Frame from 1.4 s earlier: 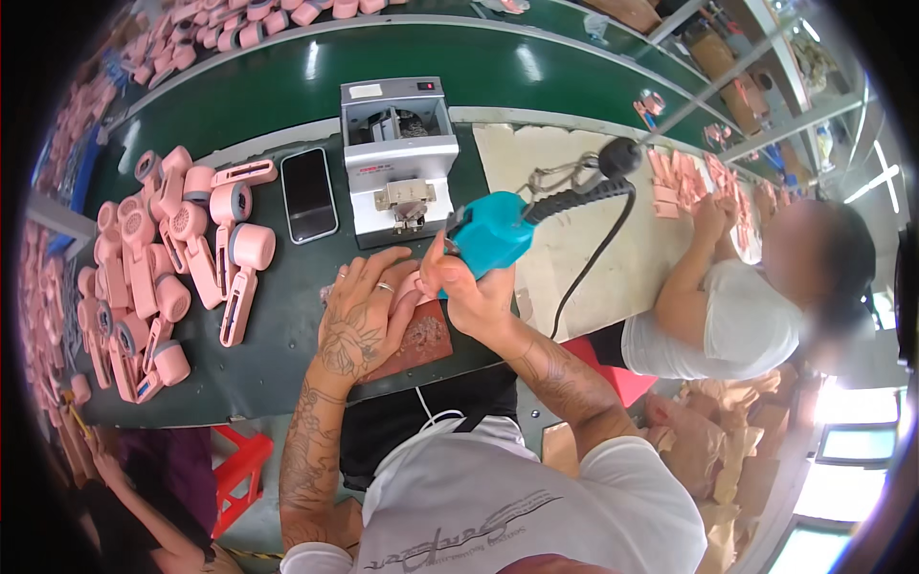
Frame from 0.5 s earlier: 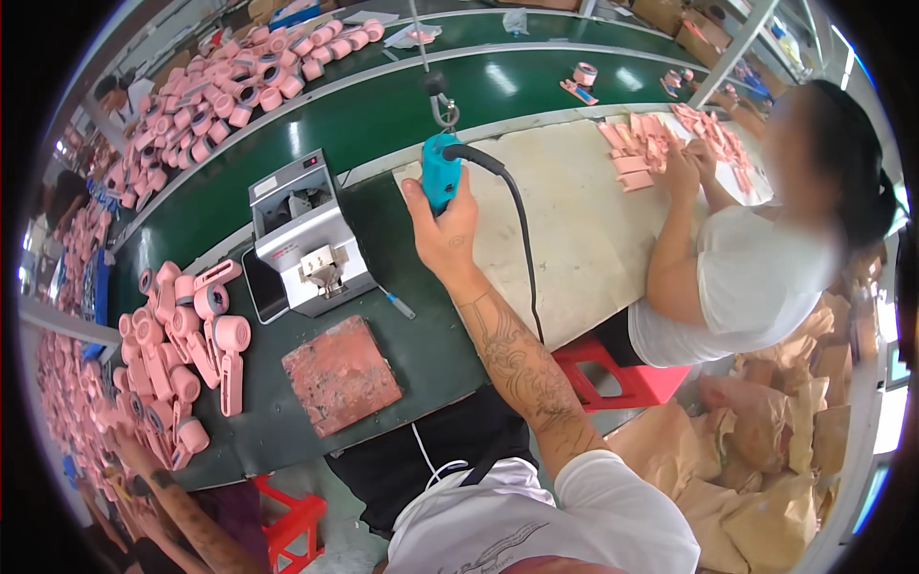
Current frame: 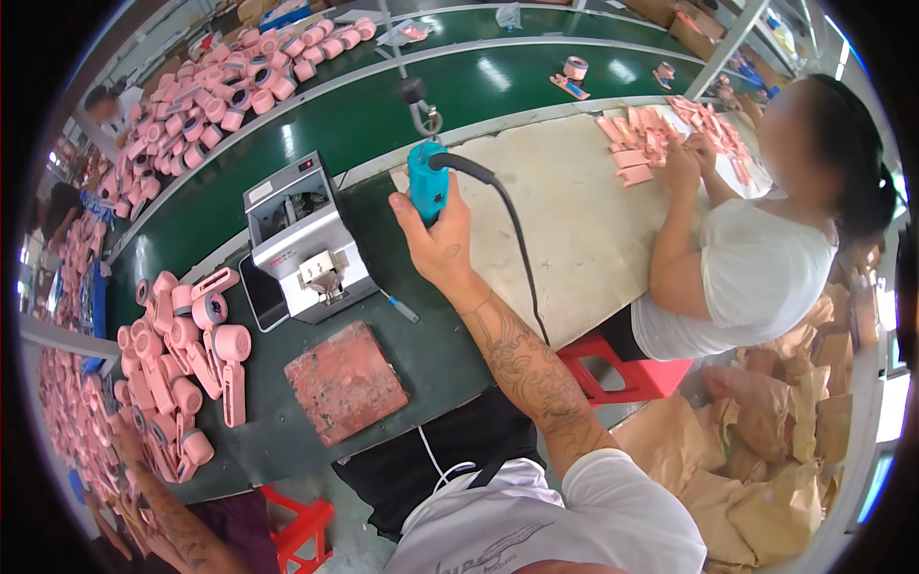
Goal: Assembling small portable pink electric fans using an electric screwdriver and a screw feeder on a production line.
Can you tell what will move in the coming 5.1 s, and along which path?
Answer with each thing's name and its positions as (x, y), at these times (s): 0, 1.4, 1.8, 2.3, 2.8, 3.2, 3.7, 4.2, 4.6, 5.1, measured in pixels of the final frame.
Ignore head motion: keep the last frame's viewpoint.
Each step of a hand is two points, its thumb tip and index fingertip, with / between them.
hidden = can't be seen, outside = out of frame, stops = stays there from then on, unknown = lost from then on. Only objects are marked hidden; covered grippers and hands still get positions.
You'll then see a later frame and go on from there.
teal electric screwdriver: (427, 181) (424, 214) stops
left hand: (115, 415)/(105, 415) (276, 278)/(265, 256) (281, 281)/(265, 260) stops
right hand: (397, 196)/(414, 173) (370, 241)/(377, 195) (362, 247)/(370, 202) stops

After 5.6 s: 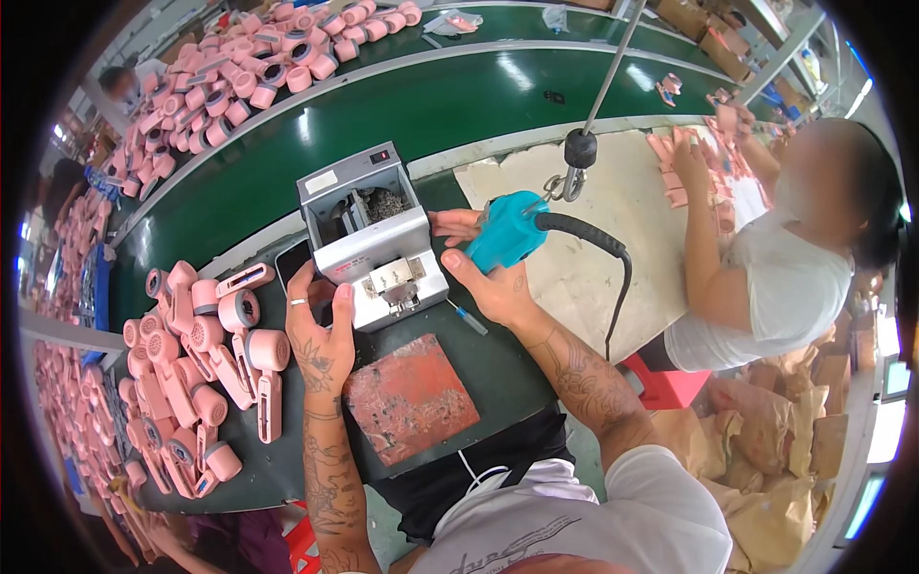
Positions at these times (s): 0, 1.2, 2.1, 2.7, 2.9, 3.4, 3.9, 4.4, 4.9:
teal electric screwdriver: (505, 232) hidden hidden (506, 231) (508, 230) (531, 224) stops

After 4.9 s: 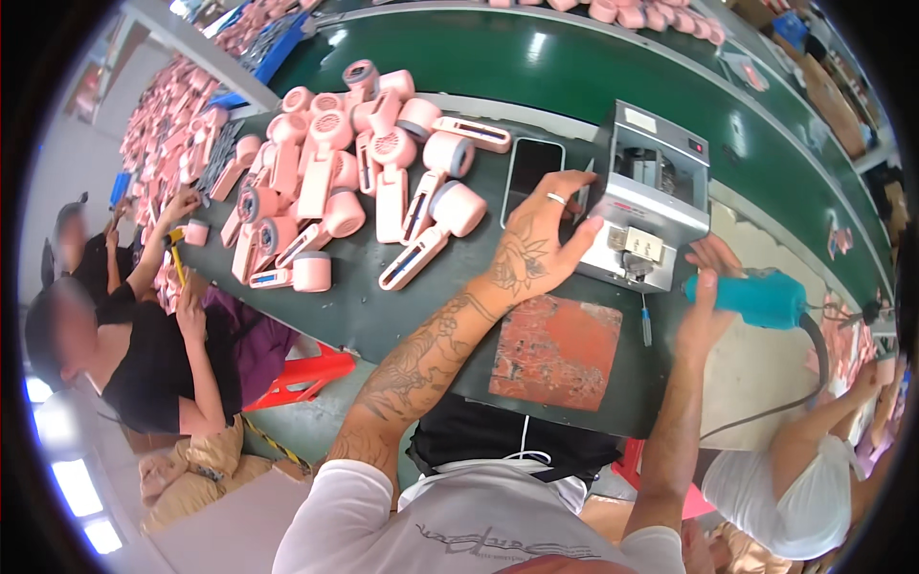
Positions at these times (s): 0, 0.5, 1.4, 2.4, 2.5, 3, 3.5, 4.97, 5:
teal electric screwdriver: (748, 297) (737, 291) (731, 284) (728, 283) (728, 283) (727, 284) (730, 307) (742, 250) (734, 246)
pink handheld fan: hidden (780, 330) (780, 330) (780, 330) (780, 330) (780, 330) (780, 330) (610, 347) (609, 342)
left hand: (597, 223)/(589, 182) (583, 220)/(577, 177) (586, 218)/(576, 175) (584, 217)/(574, 178) (585, 217)/(575, 178) (583, 216)/(574, 179) (660, 201)/(671, 175) (599, 361)/(613, 321) (600, 359)/(613, 319)
right hand: (706, 266)/(716, 236) (682, 261)/(700, 231) (684, 261)/(698, 231) unknown

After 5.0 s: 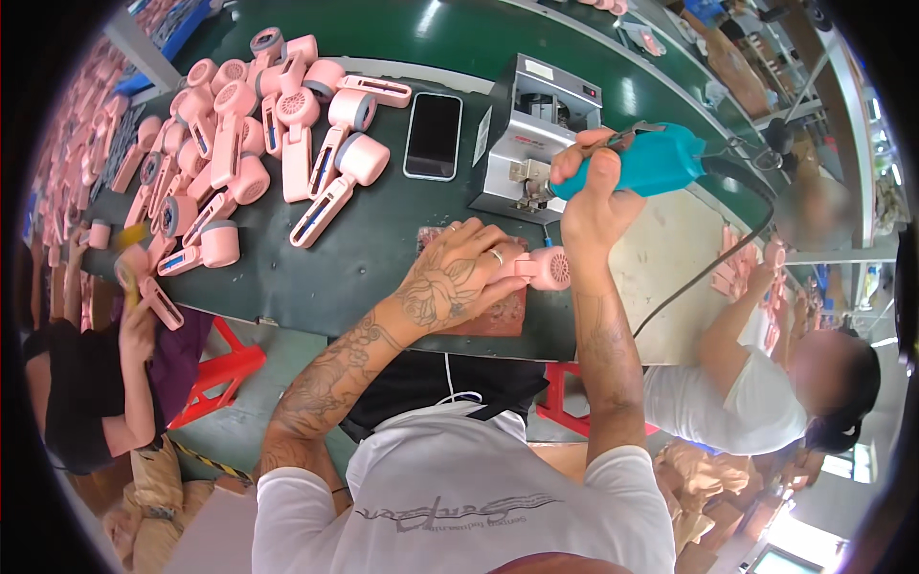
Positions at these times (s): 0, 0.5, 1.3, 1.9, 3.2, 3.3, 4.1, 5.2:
teal electric screwdriver: (633, 164) (641, 212) (618, 215) (625, 169) (649, 247) (672, 249) (657, 202) (643, 220)
pink handheld fan: (523, 267) (528, 265) (517, 267) (522, 266) (534, 281) (534, 281) (123, 228) hidden
left hand: (516, 286)/(522, 247) (519, 281)/(520, 244) (519, 283)/(505, 253) (503, 275)/(512, 251) (506, 287)/(523, 265) (507, 294)/(525, 273) (127, 238)/(119, 233) (615, 192)/(618, 179)
right hand: (602, 149)/(582, 143) (615, 198)/(588, 187) (590, 214)/(569, 210) (601, 153)/(576, 156) (606, 233)/(593, 225) (638, 229)/(622, 218) (646, 187)/(624, 189) (616, 214)/(631, 203)

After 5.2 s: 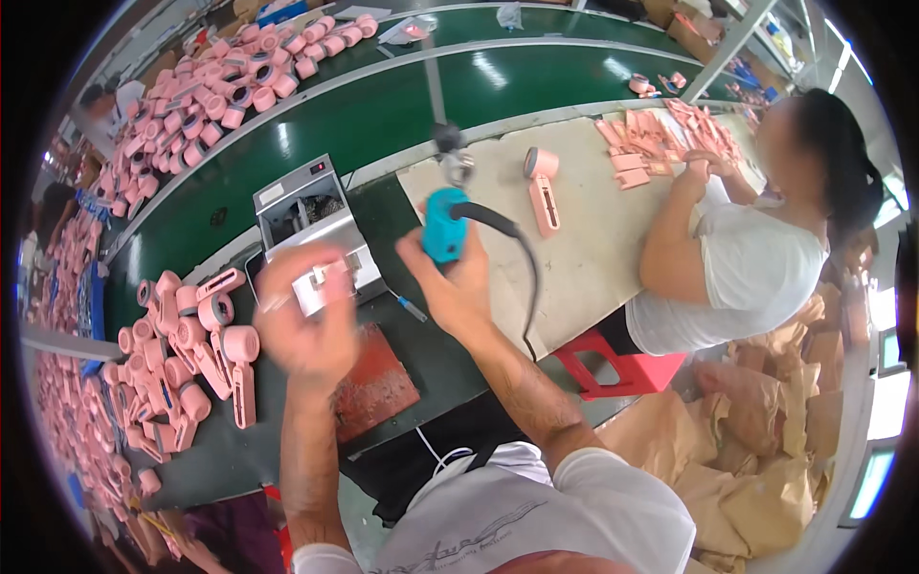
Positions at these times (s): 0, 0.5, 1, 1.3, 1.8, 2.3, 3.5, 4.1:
teal electric screwdriver: (445, 225) (580, 305) (545, 288) (376, 234) (336, 236) (366, 279) (365, 267) (403, 294)
pink handheld fan: (541, 188) (536, 187) (406, 333) (391, 351) (385, 345) (387, 350) (385, 346) (371, 355)
left hand: (344, 262)/(334, 253) (548, 196)/(523, 186) (400, 345)/(397, 327) (373, 363)/(372, 343) (385, 361)/(370, 335) (385, 363)/(370, 337) (368, 362)/(367, 336) (362, 363)/(357, 343)
right hand: (409, 249)/(426, 220) (533, 321)/(548, 286) (539, 298)/(502, 264) (347, 245)/(338, 224) (305, 252)/(316, 254) (329, 301)/(343, 287) (329, 282)/(339, 277) (356, 338)/(362, 336)

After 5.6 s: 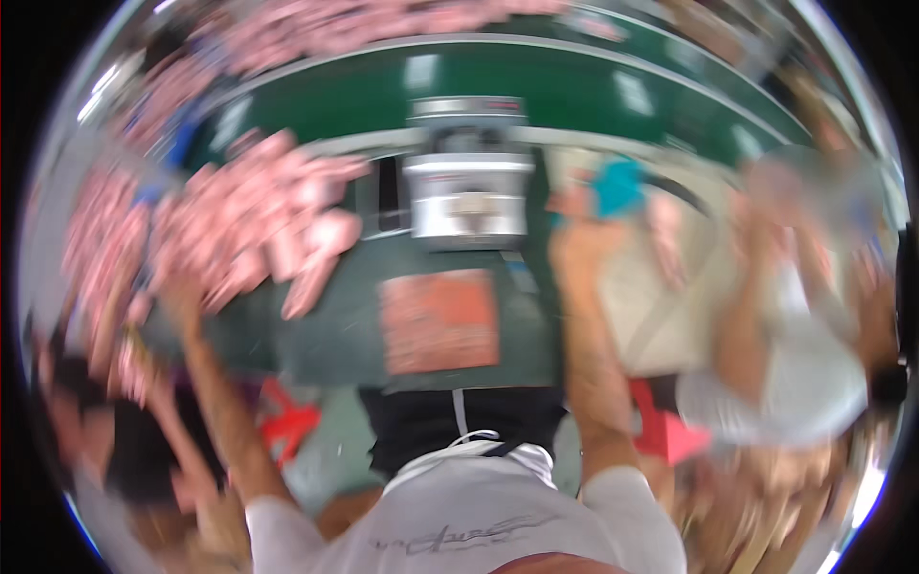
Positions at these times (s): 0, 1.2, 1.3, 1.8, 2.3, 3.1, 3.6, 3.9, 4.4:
teal electric screwdriver: (607, 191) (696, 366) (678, 347) (636, 238) (540, 151) (544, 223) (540, 224) (540, 174) (555, 226)
pink handheld fan: (665, 234) (665, 228) (643, 227) (496, 314) (467, 305) stops
left hand: (192, 284)/(186, 274) (670, 239)/(651, 233) (642, 235)/(626, 229) (472, 313)/(473, 296) (484, 323)/(480, 282) (485, 322)/(476, 284) (488, 323)/(471, 288) (477, 314)/(477, 282) (472, 310)/(479, 280)
right hand: (573, 186)/(577, 180) (669, 359)/(669, 332) (657, 349)/(652, 321) (592, 246)/(559, 214) (501, 147)/(494, 149) (504, 228)/(500, 220) (496, 227)/(495, 228) (497, 168)/(490, 174) (518, 226)/(507, 217)

